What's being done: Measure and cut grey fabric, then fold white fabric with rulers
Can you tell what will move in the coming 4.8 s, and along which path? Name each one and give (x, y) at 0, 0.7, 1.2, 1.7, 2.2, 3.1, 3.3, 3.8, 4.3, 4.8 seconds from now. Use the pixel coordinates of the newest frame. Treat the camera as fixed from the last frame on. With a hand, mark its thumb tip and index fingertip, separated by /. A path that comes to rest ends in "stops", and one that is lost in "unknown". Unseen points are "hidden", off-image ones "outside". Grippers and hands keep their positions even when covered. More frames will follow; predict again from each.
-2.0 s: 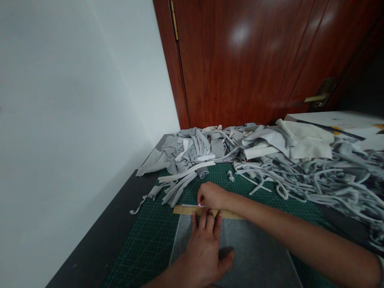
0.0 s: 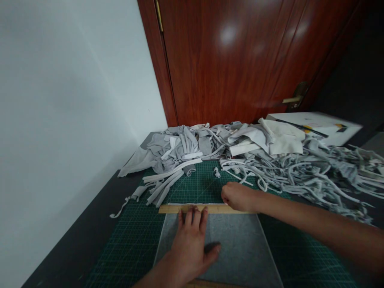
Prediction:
pink tailor's chalk: (226, 204) hidden hidden (254, 220) (247, 199) hidden hidden hidden hidden (315, 236)
left hand: (219, 248)/(208, 212) (218, 247)/(208, 212) (217, 245)/(209, 211) (219, 244)/(210, 211) (232, 237)/(221, 211) (247, 237)/(233, 205) (246, 237)/(233, 205) (247, 238)/(234, 205) (247, 239)/(234, 206) (245, 236)/(233, 206)
right hand: (229, 200)/(225, 206) (245, 202)/(242, 208) (253, 196)/(249, 200) (262, 221)/(255, 224) (253, 198)/(248, 202) (248, 200)/(246, 206) (247, 197)/(244, 202) (247, 200)/(245, 206) (260, 201)/(256, 207) (324, 236)/(313, 235)

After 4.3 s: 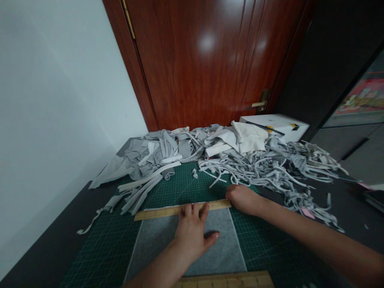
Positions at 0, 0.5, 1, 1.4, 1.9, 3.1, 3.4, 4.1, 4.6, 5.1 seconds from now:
pink tailor's chalk: hidden (276, 222) (292, 235) (293, 238) stops
wide wooden ruler: (203, 281) (203, 281) (203, 281) (200, 276) (192, 274) (227, 223) (206, 256) (221, 260) (221, 273) outside
left hand: (219, 235)/(209, 206) (217, 232)/(208, 205) (215, 229)/(209, 206) (214, 228)/(208, 204) (214, 228)/(208, 203) (217, 235)/(208, 207) (216, 234)/(206, 206) (198, 235)/(198, 210) outside outside/(191, 283)
right hand: (232, 198)/(229, 204) (278, 221)/(272, 221) (294, 235)/(287, 226) outside/(240, 287) (258, 287)/(241, 264) outside/(253, 254) outside (210, 215)/(201, 203) (209, 217)/(197, 204) (203, 217)/(197, 204)

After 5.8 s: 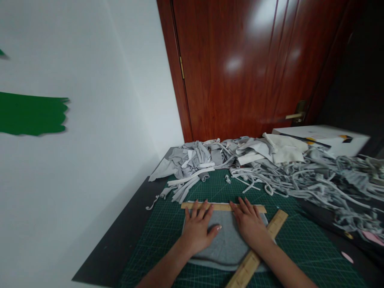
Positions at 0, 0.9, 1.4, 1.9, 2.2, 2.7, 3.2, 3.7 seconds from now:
wide wooden ruler: (255, 256) (255, 256) (257, 254) (267, 263) (271, 212) (242, 202) (255, 237) (261, 248)
left hand: (218, 228)/(214, 206) (216, 225)/(214, 206) (223, 218)/(216, 211) (225, 218)/(220, 205) (226, 219)/(223, 204) (225, 218)/(223, 204) (227, 217)/(224, 205) (229, 216)/(224, 205)
right hand: (237, 214)/(231, 203) (237, 219)/(229, 207) (273, 243)/(256, 236) (288, 259)/(273, 250) (301, 245)/(289, 231) (243, 212)/(239, 197) (260, 261)/(248, 238) (259, 277)/(248, 251)

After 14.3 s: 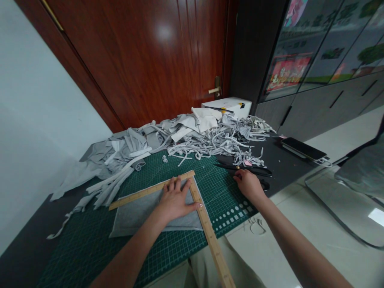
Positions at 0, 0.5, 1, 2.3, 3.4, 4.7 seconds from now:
pink tailor's chalk: (237, 180) (237, 180) (238, 183) (193, 177) hidden (194, 179)
right hand: (236, 177)/(234, 176) (242, 177)/(236, 177) (241, 183)/(237, 180) (195, 176)/(193, 177) (195, 180)/(194, 181) (195, 180)/(194, 180)

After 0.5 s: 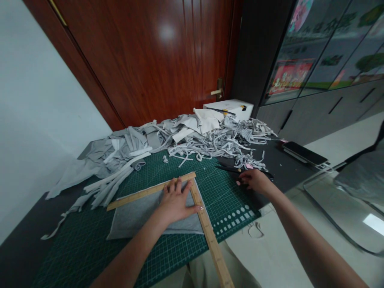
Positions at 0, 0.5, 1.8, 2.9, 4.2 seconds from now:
pink tailor's chalk: (238, 182) (240, 186) (194, 178) hidden (195, 181)
right hand: (244, 179)/(238, 179) (242, 185)/(238, 183) (196, 178)/(194, 178) (196, 181)/(195, 182) (196, 182)/(195, 181)

